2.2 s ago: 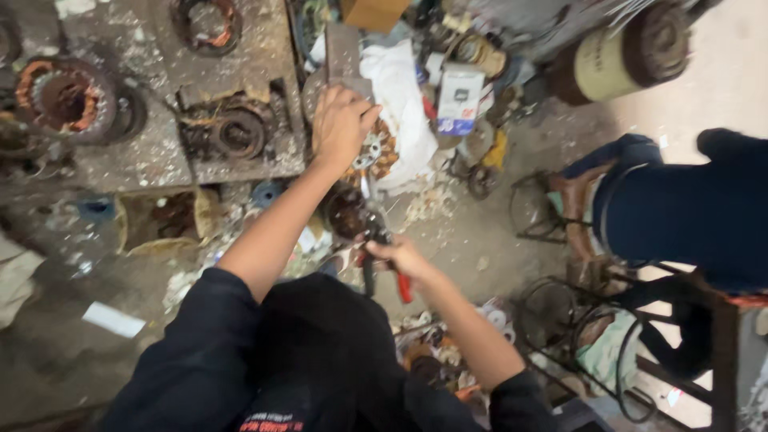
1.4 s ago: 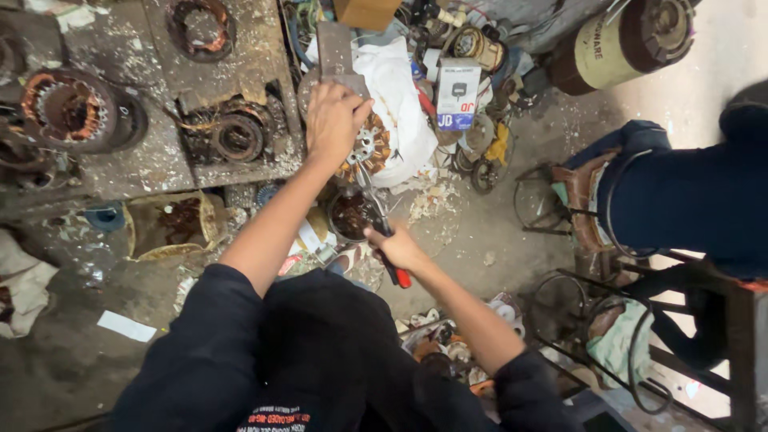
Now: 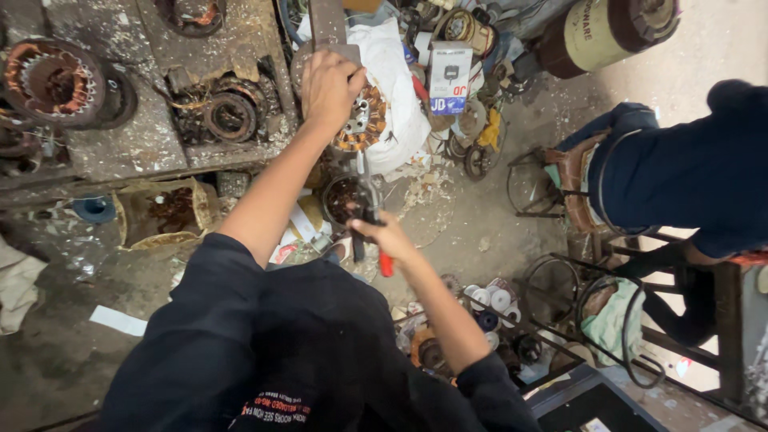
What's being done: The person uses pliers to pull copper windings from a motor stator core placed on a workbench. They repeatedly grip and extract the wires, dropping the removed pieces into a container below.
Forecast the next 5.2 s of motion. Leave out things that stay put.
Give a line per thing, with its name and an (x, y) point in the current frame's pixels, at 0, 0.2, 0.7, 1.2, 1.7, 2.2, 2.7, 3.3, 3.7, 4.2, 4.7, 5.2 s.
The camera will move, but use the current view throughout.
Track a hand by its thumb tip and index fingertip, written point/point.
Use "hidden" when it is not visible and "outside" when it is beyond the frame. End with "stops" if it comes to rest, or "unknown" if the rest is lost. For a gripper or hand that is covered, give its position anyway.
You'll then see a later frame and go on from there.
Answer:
pliers with red and black handles: (368, 210) (373, 208) (372, 206) (377, 203) (368, 198) (374, 208) (374, 203) (376, 207) (374, 202) (370, 193) (369, 196) (389, 200)
right hand: (358, 223)/(350, 209) (361, 221)/(346, 216) (353, 215)/(359, 218) (367, 217)/(361, 210) (352, 209)/(361, 197) (371, 224)/(357, 220) (363, 213)/(359, 213) (361, 223)/(357, 211) (360, 214)/(354, 208) (355, 205)/(368, 181) (355, 210)/(369, 188) (374, 215)/(376, 203)

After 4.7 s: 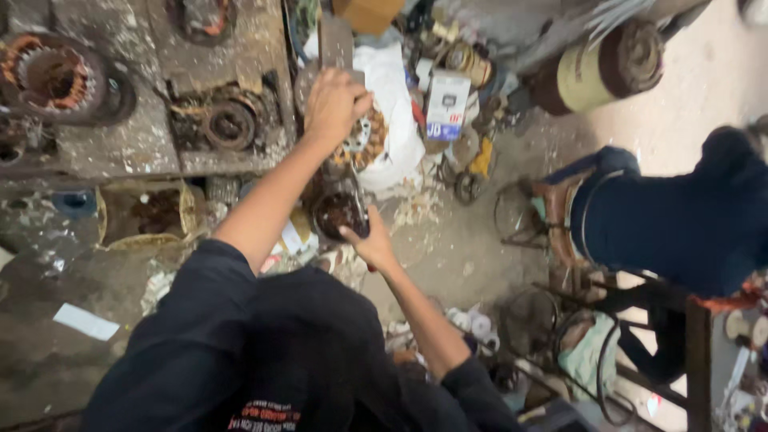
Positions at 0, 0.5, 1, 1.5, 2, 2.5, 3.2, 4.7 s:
pliers with red and black handles: (360, 216) (380, 221) (385, 212) (387, 213) (386, 205) (382, 204) (353, 232) (346, 227)
right hand: (345, 229)/(361, 208) (364, 236)/(367, 224) (379, 221)/(368, 222) (378, 225)/(385, 230) (373, 220)/(382, 223) (372, 217)/(385, 217) (340, 246)/(331, 238) (333, 235)/(327, 231)

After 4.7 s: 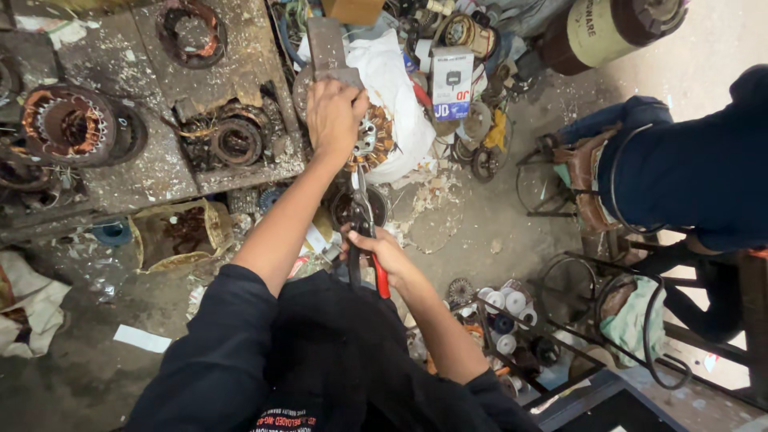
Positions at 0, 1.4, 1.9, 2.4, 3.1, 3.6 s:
pliers with red and black handles: (364, 224) (358, 213) (371, 223) (381, 212) (378, 218) (375, 215)
right hand: (352, 234)/(346, 231) (344, 226)/(355, 218) (351, 237)/(351, 221) (373, 224)/(361, 223) (371, 227)/(362, 228) (362, 226)/(355, 221)

